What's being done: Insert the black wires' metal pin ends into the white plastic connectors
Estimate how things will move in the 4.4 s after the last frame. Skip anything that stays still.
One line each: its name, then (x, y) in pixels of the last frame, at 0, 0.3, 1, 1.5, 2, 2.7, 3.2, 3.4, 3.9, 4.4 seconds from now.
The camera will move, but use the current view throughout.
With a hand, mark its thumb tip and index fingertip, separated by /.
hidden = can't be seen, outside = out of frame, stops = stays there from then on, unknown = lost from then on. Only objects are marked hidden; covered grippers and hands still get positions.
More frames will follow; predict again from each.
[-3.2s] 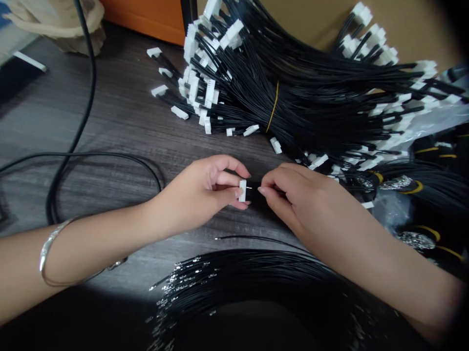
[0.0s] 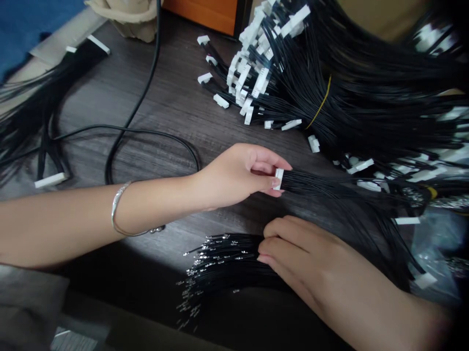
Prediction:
black wire harness with white connectors: (330, 188) (333, 189) (317, 181) (306, 179) (306, 182) (299, 186) (298, 181) (295, 178) (293, 178) (331, 189)
pair of black wires with metal pins: hidden (281, 237) (328, 167) (313, 187) (315, 194) (305, 197) (304, 189) (303, 184) (299, 182) (351, 163)
left hand: (282, 184)/(294, 173) (282, 184)/(295, 173) (290, 181)/(298, 169) (287, 182)/(294, 169) (289, 186)/(296, 172) (291, 188)/(298, 176) (290, 186)/(299, 174) stops
right hand: (278, 247)/(267, 266) (298, 241)/(291, 251) (337, 177)/(331, 175) (324, 191)/(323, 207) (324, 194)/(333, 216) (314, 193)/(320, 213) (313, 190)/(309, 190) (316, 189)/(303, 188) (316, 185)/(299, 186) (366, 168)/(333, 156)

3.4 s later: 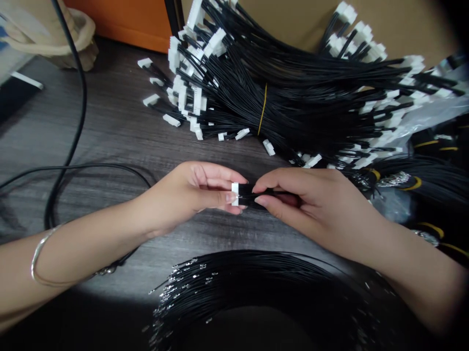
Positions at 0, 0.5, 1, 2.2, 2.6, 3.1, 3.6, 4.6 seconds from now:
black wire harness with white connectors: (246, 191) (245, 191) (278, 196) (249, 187) (248, 187) (244, 188) (274, 188) (290, 192)
pair of black wires with metal pins: (254, 196) (251, 194) (281, 174) (254, 194) (253, 194) (248, 194) hidden hidden
right hand: (265, 200)/(255, 199) (264, 195)/(253, 197) (293, 178)/(266, 169) (265, 192)/(263, 198) (265, 191)/(262, 197) (261, 192)/(260, 198) (244, 248)/(242, 246) (262, 237)/(261, 251)

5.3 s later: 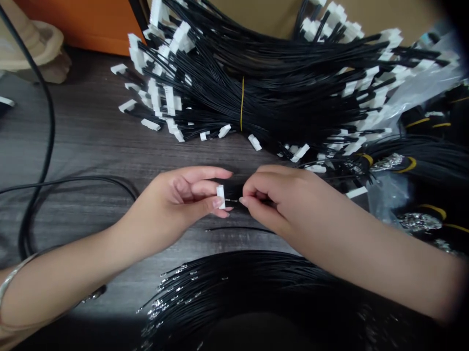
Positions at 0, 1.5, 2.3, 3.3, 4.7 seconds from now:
black wire harness with white connectors: (234, 193) (232, 189) (281, 212) hidden (422, 201)
left hand: (227, 199)/(233, 175) (229, 198)/(230, 177) (238, 237)/(258, 187) (233, 315)/(288, 283) (382, 196)/(380, 190)
right hand: (244, 198)/(250, 211) (240, 197)/(245, 204) (295, 217)/(281, 220) unknown

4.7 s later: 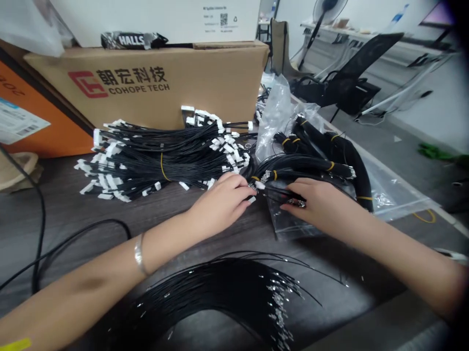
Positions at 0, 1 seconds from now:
black wire harness with white connectors: (277, 196) (376, 146)
left hand: (249, 202)/(253, 197) (262, 164)/(276, 151)
right hand: (284, 204)/(287, 202) (336, 134)/(324, 170)

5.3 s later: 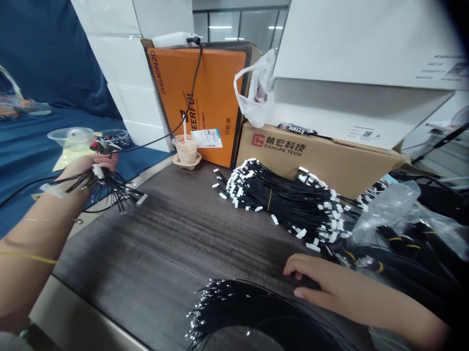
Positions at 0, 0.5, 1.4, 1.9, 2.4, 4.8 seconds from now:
small bunch of black wire harnesses: (99, 177) (128, 208) (143, 200) stops
left hand: (110, 144)/(119, 145) (157, 197)/(158, 195) (148, 205)/(143, 197) (141, 229)/(133, 204) (170, 216)/(173, 199) (268, 223)/(272, 209)
right hand: (298, 289)/(286, 276) (298, 288)/(286, 276) (302, 292)/(289, 279) (302, 294)/(290, 283) (312, 241)/(306, 240) (315, 262)/(311, 258)

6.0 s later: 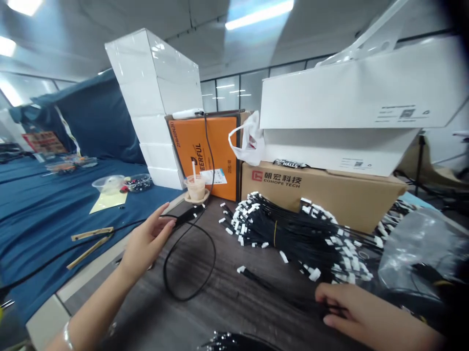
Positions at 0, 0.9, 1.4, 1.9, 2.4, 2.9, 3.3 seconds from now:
thick looped black cable: (191, 225) (199, 260) (130, 184) (141, 205) stops
black wire harness with white connectors: (289, 300) (283, 310) (279, 309) (280, 304) (291, 272) (288, 267) (288, 266)
left hand: (173, 224)/(168, 203) (196, 268)/(208, 261) (138, 193)/(145, 190) (159, 208)/(161, 207) (247, 271)/(250, 252) (247, 248)/(249, 257) (251, 271)/(249, 264)
right hand: (327, 314)/(321, 309) (320, 327)/(313, 319) (321, 327)/(313, 321) (316, 325)/(314, 322) (318, 290)/(317, 298) (322, 276)/(321, 283) (327, 275)/(330, 270)

